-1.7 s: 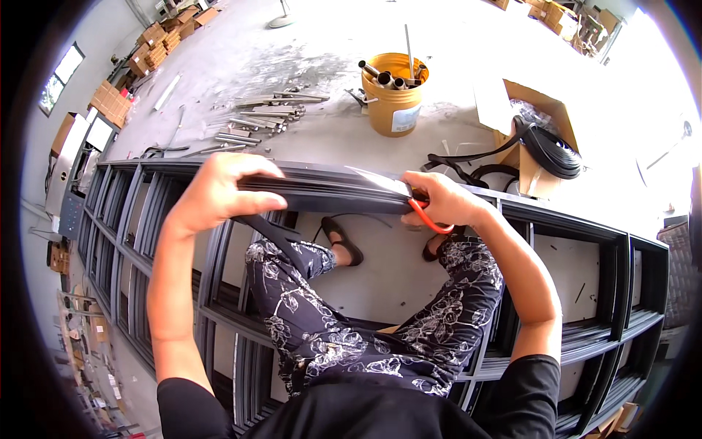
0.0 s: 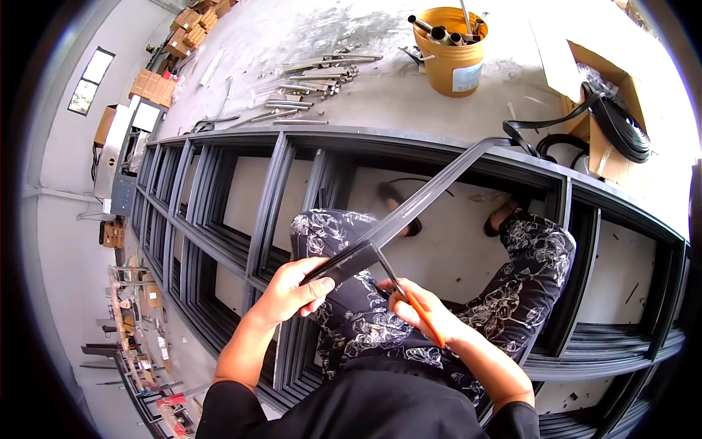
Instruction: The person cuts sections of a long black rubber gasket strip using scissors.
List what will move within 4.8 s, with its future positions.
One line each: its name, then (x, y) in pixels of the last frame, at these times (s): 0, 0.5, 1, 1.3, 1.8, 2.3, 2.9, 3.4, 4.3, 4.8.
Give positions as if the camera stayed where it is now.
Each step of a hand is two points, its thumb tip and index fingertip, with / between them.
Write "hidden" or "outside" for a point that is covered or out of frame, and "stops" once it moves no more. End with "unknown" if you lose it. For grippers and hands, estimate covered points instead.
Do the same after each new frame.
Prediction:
scissors with orange and yellow handles: (404, 294) (401, 285) (448, 274) (540, 283) (557, 336) (600, 289) (553, 168) (629, 216) (521, 243) (454, 298)
long black rubber gasket strip: (422, 200) (425, 193) (457, 169) (555, 141) (575, 212) (539, 181) (503, 102) (630, 69) (540, 147) (413, 223)
short black rubber gasket piece: (346, 267) (347, 267) (372, 228) (444, 163) (533, 215) (462, 178) (173, 205) outside (405, 179) (391, 193)
cut black rubber gasket piece: hidden hidden hidden hidden hidden (459, 287) (373, 280) (190, 287) (406, 288) (406, 288)
left hand: (332, 280)/(341, 268) (335, 277)/(343, 274) (375, 251)/(374, 203) (437, 165)/(459, 55) (563, 237)/(596, 188) (498, 222)/(491, 198) (247, 196)/(250, 140) unknown
right hand: (394, 310)/(384, 289) (385, 298)/(386, 288) (414, 318)/(428, 263) (486, 374)/(501, 255) (517, 380)/(527, 302) (556, 302)/(569, 262) (509, 161)/(528, 151) (604, 146)/(608, 142) (488, 229)/(504, 223) (423, 306)/(427, 280)

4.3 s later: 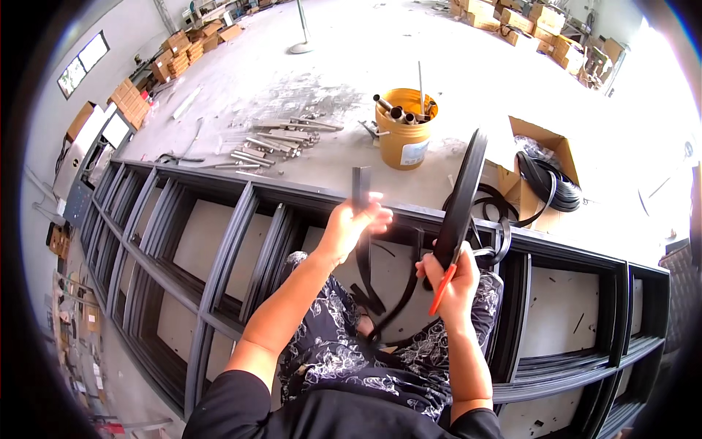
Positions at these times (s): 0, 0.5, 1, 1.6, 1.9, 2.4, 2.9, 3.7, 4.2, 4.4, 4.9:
scissors with orange and yellow handles: (452, 267) (402, 319) (405, 323) (406, 321) (406, 316) (394, 256) (499, 169) (629, 60) (416, 272) (412, 228) (365, 247)
long black rubber gasket strip: (463, 198) (368, 257) (370, 274) (375, 283) (372, 287) (328, 209) (370, 174) (401, 45) (277, 228) (289, 191) (302, 176)
short black rubber gasket piece: (362, 225) (353, 232) (353, 239) (360, 247) (347, 236) (206, 111) (257, 202) (245, 183) (231, 170) (248, 161) (253, 141)
left hand: (381, 204)/(385, 200) (355, 205)/(384, 214) (357, 228)/(375, 227) (377, 252)/(383, 244) (352, 231)/(363, 235) (236, 97)/(265, 120) (120, 124)/(124, 131) (151, 131)/(152, 140) (180, 87)/(190, 98) (209, 59)/(224, 75) (203, 52)/(216, 65)
right hand: (426, 258)/(437, 253) (376, 326)/(378, 306) (382, 331)/(385, 321) (386, 334)/(386, 322) (385, 324)/(391, 311) (393, 255)/(399, 229) (496, 165)/(504, 161) (592, 46)/(585, 37) (417, 286)/(422, 265) (383, 256)/(397, 215) (339, 245)/(359, 218)

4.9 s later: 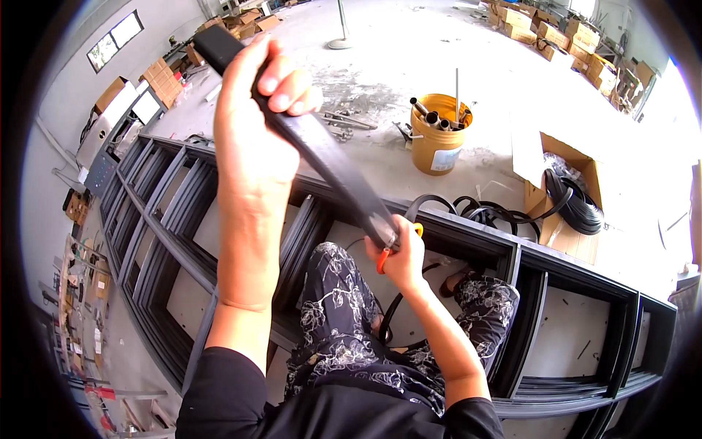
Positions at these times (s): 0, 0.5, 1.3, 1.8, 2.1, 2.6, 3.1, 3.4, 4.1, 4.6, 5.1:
scissors with orange and yellow handles: (389, 246) (411, 264) (365, 308) (370, 305) (363, 311) (366, 314) (392, 304) (414, 267) (399, 275) (392, 271) (385, 281)
long black rubber gasket strip: (340, 170) (303, 218) (416, 261) (418, 255) (414, 259) (400, 251) (390, 260) (389, 264) (376, 267) (389, 255) (390, 259)
short black rubber gasket piece: (302, 132) (242, 193) (274, 336) (304, 321) (318, 332) (325, 332) (350, 322) (366, 309) (345, 312) (339, 320) (333, 325)
left hand: (258, 41)/(272, 55) (164, 118)/(172, 125) (199, 302)/(200, 308) (342, 323)/(356, 308) (352, 330)/(355, 327) (343, 327)/(345, 330) (345, 338)/(347, 339) (341, 351)/(340, 353) (317, 360)/(305, 357) (317, 362)/(307, 356) (301, 364)/(295, 357)
right hand: (364, 241)/(387, 217) (410, 269)/(416, 252) (373, 311)/(373, 301) (376, 309)/(378, 294) (373, 311)/(373, 298) (373, 312)/(369, 293) (391, 289)/(376, 297) (396, 259)/(394, 258) (382, 265)/(376, 263) (378, 260)/(375, 262) (370, 277)/(375, 279)

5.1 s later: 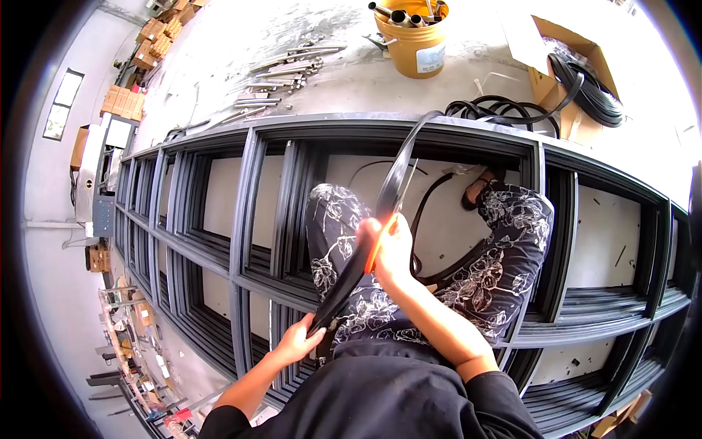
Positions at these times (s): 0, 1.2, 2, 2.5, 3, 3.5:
scissors with orange and yellow handles: (391, 219) (434, 263) (394, 278) (395, 275) (402, 276) (416, 276)
long black rubber gasket strip: (392, 189) (381, 181) (384, 204) (383, 203) (394, 197) (411, 195)
left hand: (326, 331)/(320, 323) (364, 218)/(374, 227) (351, 267)/(361, 267) (354, 267)/(360, 263) (363, 266)/(364, 228) (372, 270)/(389, 210)
right hand: (370, 219)/(377, 219) (418, 273)/(419, 259) (386, 297)/(383, 276) (383, 295)/(388, 272) (391, 297)/(401, 279) (405, 298)/(417, 282)

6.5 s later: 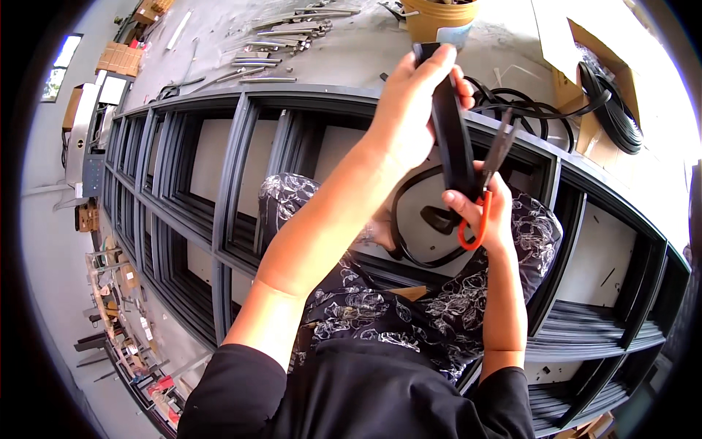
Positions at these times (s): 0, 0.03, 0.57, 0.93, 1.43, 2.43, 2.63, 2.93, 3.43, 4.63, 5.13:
scissors with orange and yellow handles: (488, 181) (485, 180) (482, 159) (481, 96) (433, 115) hidden hidden (670, 312) (474, 228) (680, 292) (548, 220)
long black rubber gasket strip: (516, 110) (516, 110) (516, 110) (516, 110) (410, 95) (612, 350) (606, 361) (576, 324) (498, 154) hidden hidden
short black rubber gasket piece: (452, 137) (447, 136) (399, 197) (403, 189) (412, 199) (536, 194) (542, 196) (467, 217) (404, 255) (166, 169) (437, 254)
left hand: (457, 48)/(461, 66) (445, 54)/(450, 69) (390, 188)/(369, 154) (416, 194)/(415, 177) (422, 193)/(418, 182) (548, 195)/(547, 214) (561, 208)/(557, 217) (496, 231)/(494, 226) (457, 309)/(466, 276) (103, 160)/(139, 114) (447, 285)/(473, 261)
right hand: (441, 193)/(461, 171) (437, 194)/(455, 175) (461, 156)/(473, 145) (474, 102)/(482, 98) (428, 118)/(431, 112) unknown

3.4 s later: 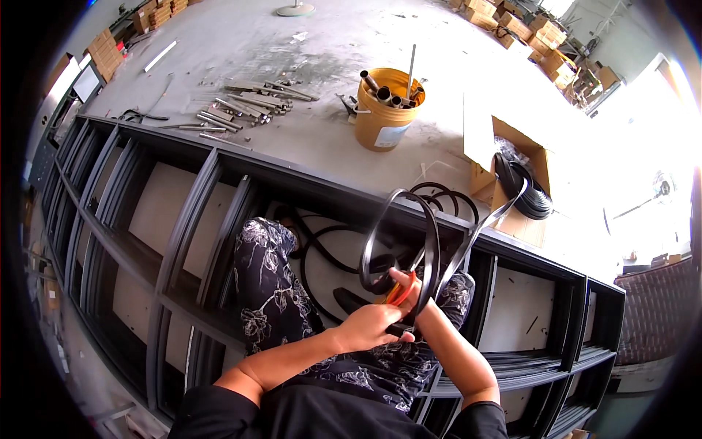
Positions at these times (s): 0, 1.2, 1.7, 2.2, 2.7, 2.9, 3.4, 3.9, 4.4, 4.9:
scissors with orange and yellow handles: (406, 283) (599, 298) (460, 252) (479, 280) (437, 308) (431, 329) (413, 362) (394, 352) (357, 282) (351, 289)
long black rubber gasket strip: (428, 225) (374, 123) (532, 266) (404, 251) (400, 236) (398, 294) (376, 320) (346, 283) (321, 230) (385, 244)
short black rubber gasket piece: (356, 302) (262, 194) (400, 277) (306, 242) (352, 254) (361, 257) (348, 264) (323, 232) (307, 209) (338, 242)
left hand: (402, 338)/(405, 314) (208, 160)/(241, 144) (408, 293)/(420, 280) (313, 195)/(332, 205) (340, 206)/(364, 220) (348, 209)/(363, 227) (335, 233)/(356, 250) (295, 191)/(317, 194) (315, 198)/(337, 202) (336, 215)/(345, 222)
right hand: (393, 268)/(390, 275) (599, 291)/(602, 296) (441, 262)/(461, 225) (459, 270)/(474, 260) (408, 313)/(423, 301) (403, 340)/(417, 329) (390, 373)/(400, 358) (379, 368)/(389, 356) (333, 288)/(349, 274) (327, 290)/(337, 283)

